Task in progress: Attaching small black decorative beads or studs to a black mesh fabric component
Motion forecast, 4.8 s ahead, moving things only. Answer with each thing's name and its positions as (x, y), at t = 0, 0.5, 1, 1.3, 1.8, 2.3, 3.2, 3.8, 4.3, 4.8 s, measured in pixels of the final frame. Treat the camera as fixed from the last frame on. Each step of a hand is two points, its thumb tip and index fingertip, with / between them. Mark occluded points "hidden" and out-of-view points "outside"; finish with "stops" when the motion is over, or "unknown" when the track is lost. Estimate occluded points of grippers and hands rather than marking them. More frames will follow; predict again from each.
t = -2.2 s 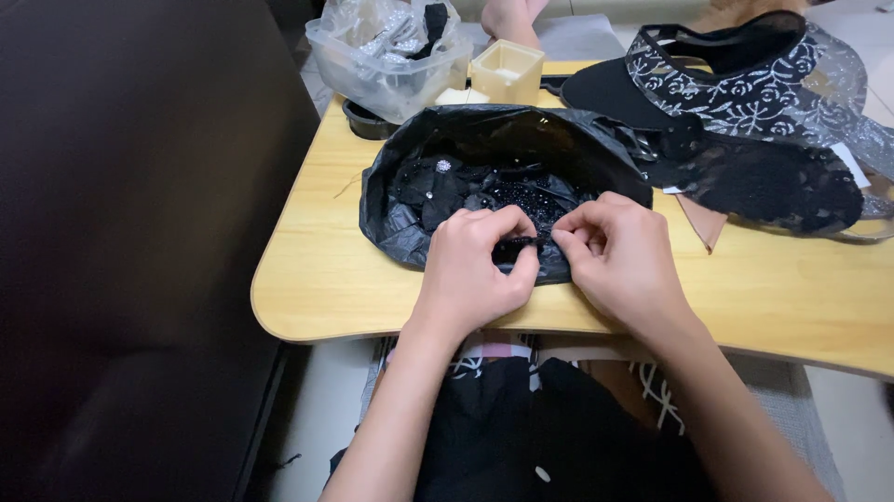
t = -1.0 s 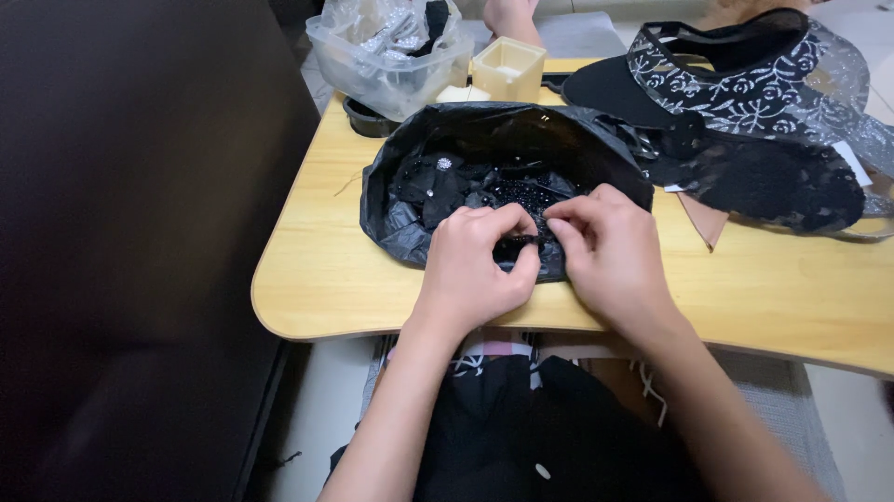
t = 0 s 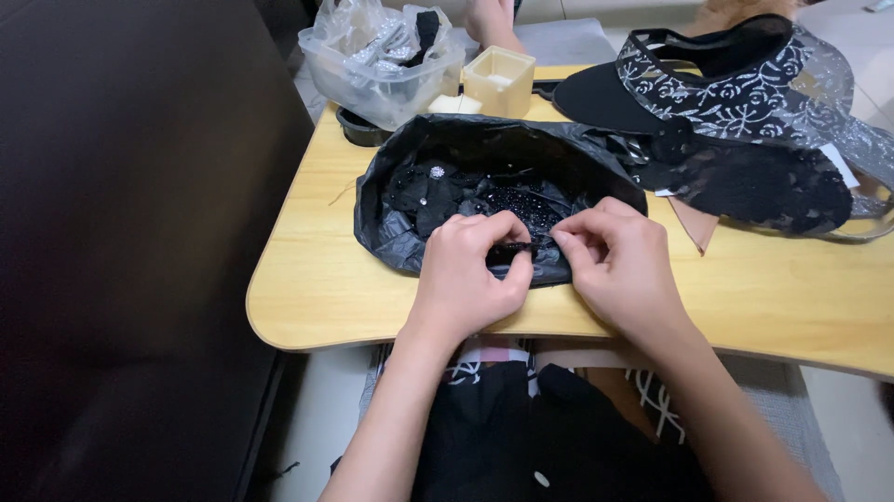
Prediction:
sewing needle with thread: (543, 236) (544, 233) (556, 223) (541, 234) stops
right hand: (561, 234)/(554, 230) (561, 231)/(554, 228) (571, 225)/(565, 222) (560, 236)/(553, 232) (565, 234)/(558, 233) (566, 236)/(557, 235) (564, 242)/(554, 239) (562, 242)/(552, 237) (555, 251)/(539, 234) (565, 243)/(556, 240)

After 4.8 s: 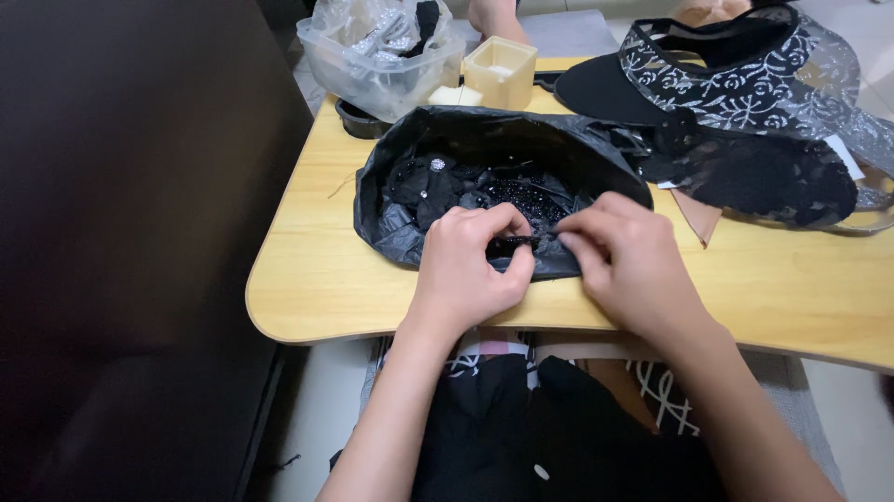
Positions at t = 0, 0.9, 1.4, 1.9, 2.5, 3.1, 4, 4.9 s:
sewing needle with thread: (545, 234) (548, 242) (544, 241) (545, 240) (541, 237) (535, 166) (543, 189) (531, 211)
left hand: (524, 248)/(526, 242) (523, 251)/(525, 245) (524, 249)/(524, 243) (523, 251)/(525, 243) (526, 251)/(526, 243) (507, 243)/(511, 234) (519, 252)/(528, 231) (512, 254)/(506, 243)
right hand: (567, 236)/(558, 233) (567, 243)/(559, 239) (562, 241)/(552, 237) (564, 240)/(556, 238) (560, 241)/(545, 233) (545, 169)/(544, 160) (559, 196)/(553, 188) (547, 217)/(539, 213)

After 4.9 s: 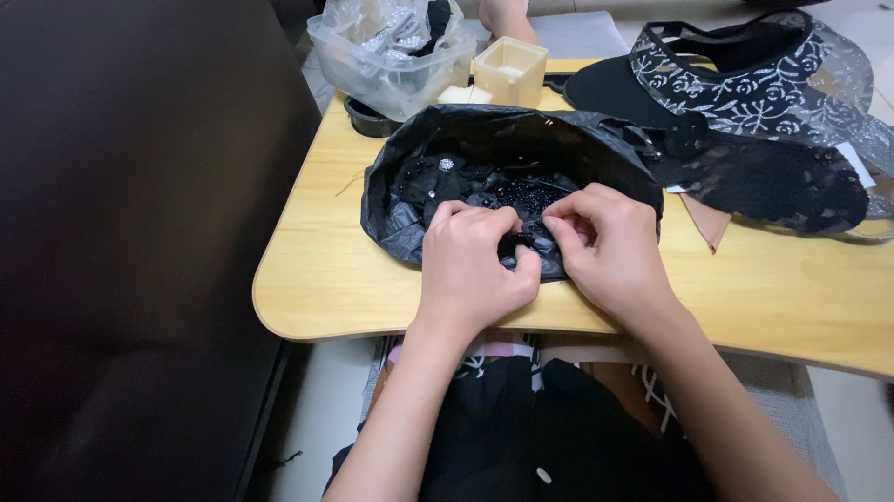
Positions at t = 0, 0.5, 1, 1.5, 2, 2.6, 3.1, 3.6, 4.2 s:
black beaded fabric flower piece: (513, 245) (510, 246) (485, 221) hidden hidden hidden hidden hidden hidden
left hand: (518, 256)/(513, 245) (518, 256)/(513, 243) (495, 226)/(495, 197) (543, 175)/(528, 143) (567, 172)/(573, 154) (536, 152)/(550, 156) (565, 181)/(577, 179) (576, 187)/(588, 204) (521, 169)/(536, 191)
right hand: (554, 219)/(546, 215) (549, 222)/(533, 211) (559, 206)/(553, 200) (574, 185)/(562, 168) (574, 188)/(561, 176) (555, 193)/(566, 190) (567, 186)/(561, 176) (584, 186)/(570, 180) (677, 141)/(658, 150)

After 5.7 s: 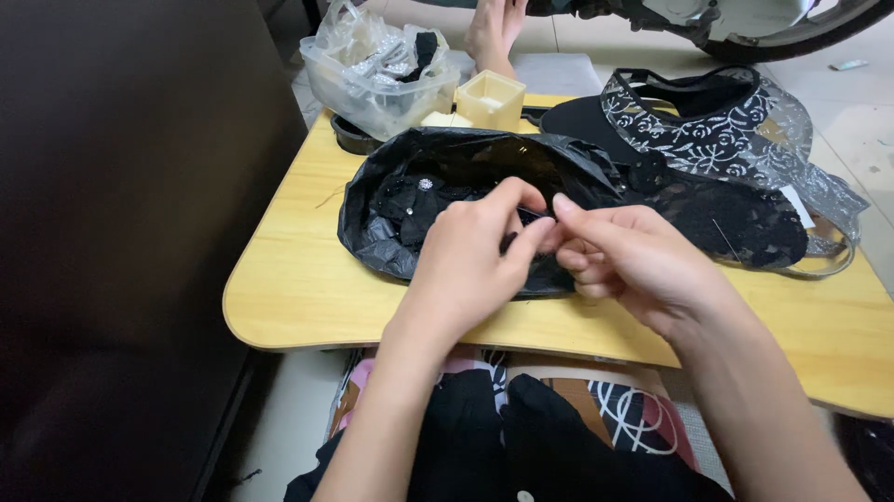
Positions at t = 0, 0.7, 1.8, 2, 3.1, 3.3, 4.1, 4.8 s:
black beaded fabric flower piece: (517, 237) (511, 277) (510, 241) (510, 241) (507, 246) (510, 250) (517, 263) (446, 257)
sewing needle with thread: (724, 237) (724, 237) (724, 237) (724, 237) (724, 237) (724, 237) (724, 237) (690, 253)
left hand: (543, 227)/(542, 220) (508, 262)/(515, 239) (503, 222)/(508, 212) (521, 221)/(515, 215) (529, 218)/(524, 211) (528, 218)/(526, 218) (521, 218)/(522, 224) (446, 210)/(449, 214)
right hand: (553, 198)/(544, 242) (536, 248)/(536, 246) (534, 209)/(528, 221) (533, 208)/(528, 220) (535, 210)/(533, 211) (534, 214)/(533, 219) (532, 216)/(534, 223) (578, 194)/(576, 203)

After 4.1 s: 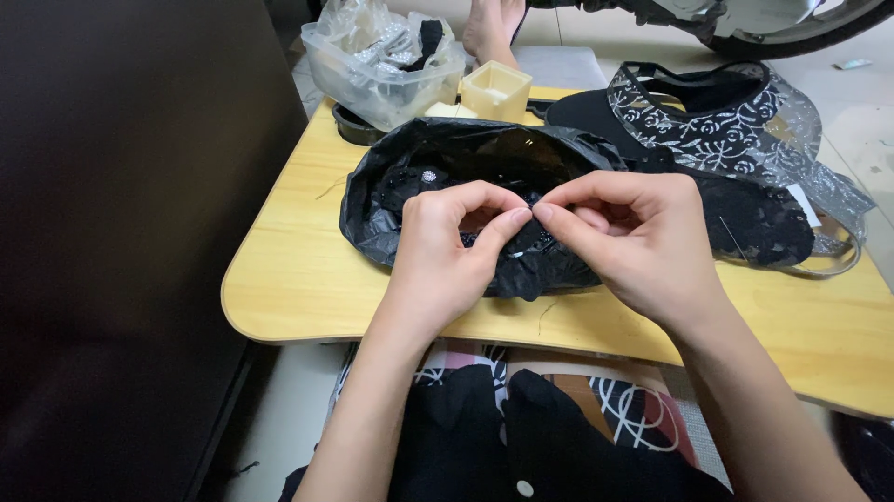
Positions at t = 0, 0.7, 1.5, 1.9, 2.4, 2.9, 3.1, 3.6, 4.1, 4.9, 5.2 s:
black beaded fabric flower piece: (522, 257) (449, 250) (292, 239) (336, 213) (487, 213) (492, 215) stops
sewing needle with thread: (731, 236) (697, 250) (669, 262) (612, 231) (511, 173) stops
left hand: (528, 210)/(528, 217) (451, 201)/(453, 206) (263, 210)/(269, 210) (305, 172)/(312, 176) (477, 168)/(479, 174) (491, 173)/(496, 179) stops
right hand: (539, 209)/(541, 216) (586, 187)/(583, 196) (636, 170)/(637, 178) (631, 153)/(645, 164) (520, 195)/(496, 183) (517, 199)/(502, 194) (517, 200)/(501, 195) (517, 197)/(501, 193) stops

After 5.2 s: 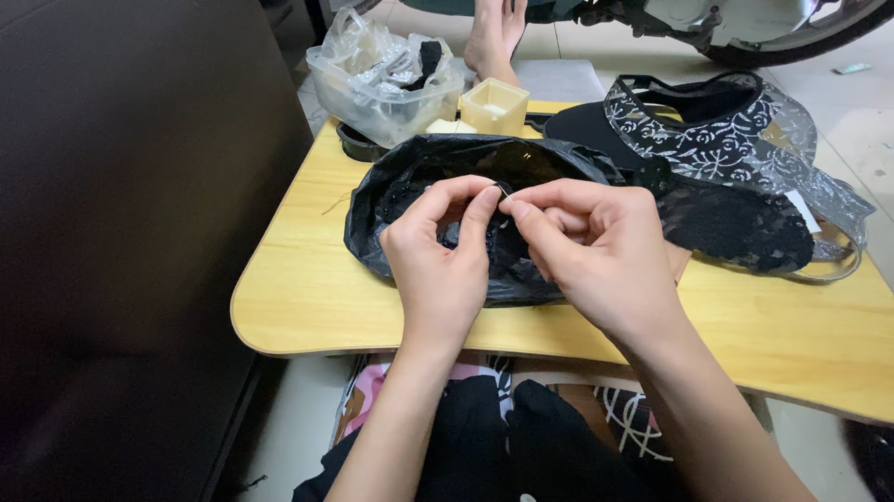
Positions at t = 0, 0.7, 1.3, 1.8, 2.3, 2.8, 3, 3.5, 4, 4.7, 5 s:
black beaded fabric flower piece: (496, 229) (502, 231) (525, 241) (539, 240) (447, 270) (451, 294) (454, 295) (450, 285) (371, 255) (322, 258) (328, 257)
sewing needle with thread: (504, 192) (501, 185) (536, 186) hidden hidden hidden hidden (518, 277) hidden hidden hidden
left hand: (491, 191)/(493, 191) (493, 192)/(499, 194) (531, 207)/(535, 213) (547, 219)/(546, 221) (454, 225)/(456, 235) (475, 254)/(472, 266) (480, 252)/(480, 263) (471, 240)/(471, 251) (365, 215)/(368, 211) (320, 222)/(333, 225) (324, 224)/(338, 227)
right hand: (514, 208)/(502, 213) (509, 196)/(509, 203) (559, 155)/(534, 172) (576, 166)/(555, 192) (623, 150)/(599, 154) (490, 252)/(477, 256) (495, 245)/(471, 249) (514, 235)/(505, 248) (631, 181)/(627, 201) (741, 151)/(733, 180) (756, 153)/(736, 170)

